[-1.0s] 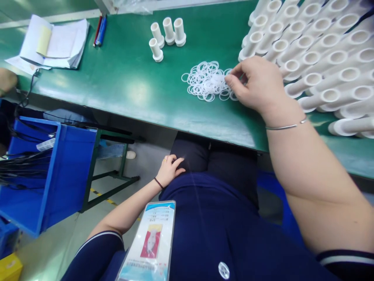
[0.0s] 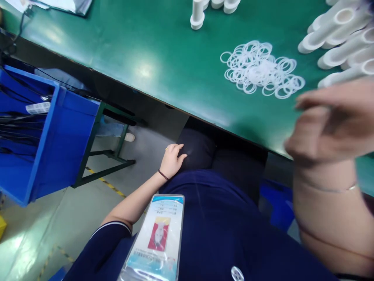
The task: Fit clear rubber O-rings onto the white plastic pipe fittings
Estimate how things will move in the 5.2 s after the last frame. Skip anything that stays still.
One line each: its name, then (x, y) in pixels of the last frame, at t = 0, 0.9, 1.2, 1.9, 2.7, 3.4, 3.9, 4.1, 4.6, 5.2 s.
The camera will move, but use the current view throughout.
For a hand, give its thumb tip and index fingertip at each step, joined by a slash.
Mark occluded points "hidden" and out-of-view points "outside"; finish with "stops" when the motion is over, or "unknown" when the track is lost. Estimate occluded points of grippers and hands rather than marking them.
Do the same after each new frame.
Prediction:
left hand: (185, 155)/(183, 148) (191, 160)/(191, 150) (190, 165)/(187, 165) (188, 163)/(192, 158) (189, 155)/(186, 145) (189, 152)/(186, 143) (191, 154)/(187, 142) (192, 152)/(188, 144) (194, 153)/(186, 142) (194, 151)/(188, 143)

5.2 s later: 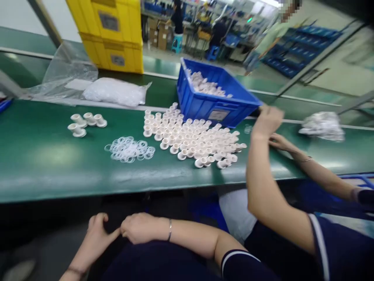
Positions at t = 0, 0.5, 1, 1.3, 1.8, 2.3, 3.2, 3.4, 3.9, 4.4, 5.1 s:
left hand: (118, 224)/(110, 218) (117, 251)/(98, 225) (120, 255)/(94, 230) (115, 253)/(96, 231) (114, 242)/(103, 226) (119, 227)/(108, 222) (119, 228)/(108, 221) (111, 228)/(106, 219) (110, 226)/(106, 218) (115, 224)/(107, 217) (118, 238)/(104, 224)
right hand: (128, 231)/(130, 234) (131, 222)/(129, 219) unknown

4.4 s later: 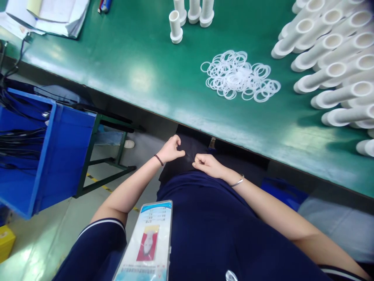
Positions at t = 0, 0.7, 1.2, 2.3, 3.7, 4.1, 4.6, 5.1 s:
left hand: (184, 154)/(179, 146) (184, 165)/(175, 149) (186, 169)/(187, 159) (185, 154)/(183, 152) (187, 159)/(190, 151) (186, 157)/(188, 150) stops
right hand: (193, 164)/(201, 167) (193, 159)/(202, 161) (198, 159)/(209, 163) (199, 160)/(209, 164) (199, 159)/(209, 163) (196, 158)/(206, 162) (189, 156)/(190, 151) (191, 154)/(191, 154)

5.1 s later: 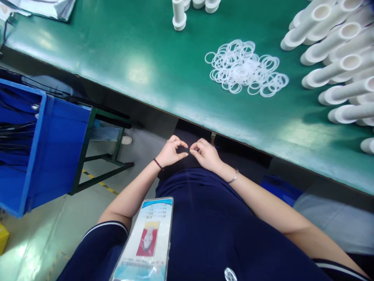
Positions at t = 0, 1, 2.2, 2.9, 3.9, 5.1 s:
white plastic pipe fitting: (179, 13) (179, 13) (179, 13) (179, 13) (179, 13) outside
left hand: (187, 154)/(187, 147) (183, 149)/(184, 148) (186, 159)/(181, 141) (173, 120)/(172, 115) unknown
right hand: (192, 150)/(192, 151) (192, 152)/(193, 152) (196, 151)/(195, 150) (284, 177)/(283, 171) (278, 182)/(273, 173) (253, 69)/(251, 57)

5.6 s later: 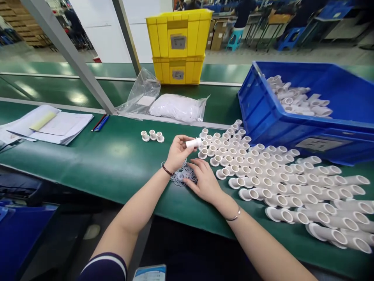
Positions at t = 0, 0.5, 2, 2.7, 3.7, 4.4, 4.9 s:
white plastic pipe fitting: (193, 144) (185, 144) (196, 160) (197, 160) (199, 163) (205, 172) (207, 169)
clear rubber O-ring: hidden hidden hidden (202, 160) (203, 163) (209, 172) (211, 169)
left hand: (194, 146)/(188, 140) (193, 148)/(187, 140) (202, 162)/(203, 157) (202, 159)/(205, 157) (205, 168)/(205, 160) (209, 180)/(213, 170) (212, 176)/(214, 165)
right hand: (186, 178)/(187, 165) (190, 171)/(187, 168) (205, 167)/(203, 154) (202, 168)/(205, 155) (208, 163)/(206, 155) (216, 159)/(208, 163) (219, 159)/(214, 158)

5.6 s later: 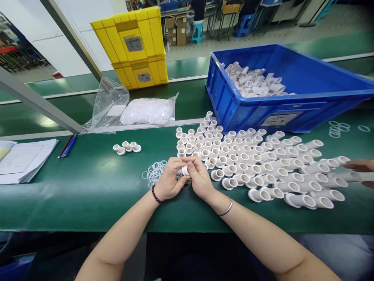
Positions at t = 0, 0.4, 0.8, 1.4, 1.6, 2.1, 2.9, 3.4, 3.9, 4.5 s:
white plastic pipe fitting: (183, 171) (185, 174) (185, 175) (185, 174) (186, 175) (187, 177) (180, 164) (164, 150) (166, 151) (172, 149)
clear rubber O-ring: (185, 170) (188, 174) (188, 174) (187, 174) (187, 174) (189, 177) (179, 161) hidden hidden hidden
left hand: (187, 177)/(186, 166) (190, 181)/(187, 169) (190, 182)/(186, 169) (189, 182)/(185, 168) (189, 183)/(185, 169) (189, 185)/(187, 172) (174, 160)/(181, 155) (163, 152)/(161, 145) (168, 153)/(165, 142) (131, 144)/(129, 141)
right hand: (189, 163)/(183, 162) (195, 165)/(187, 166) (196, 165)/(187, 167) (194, 163)/(187, 169) (194, 163)/(186, 169) (194, 164)/(187, 160) (192, 162)/(187, 159) (178, 177)/(174, 173) (179, 175)/(176, 172) (167, 193)/(169, 173)

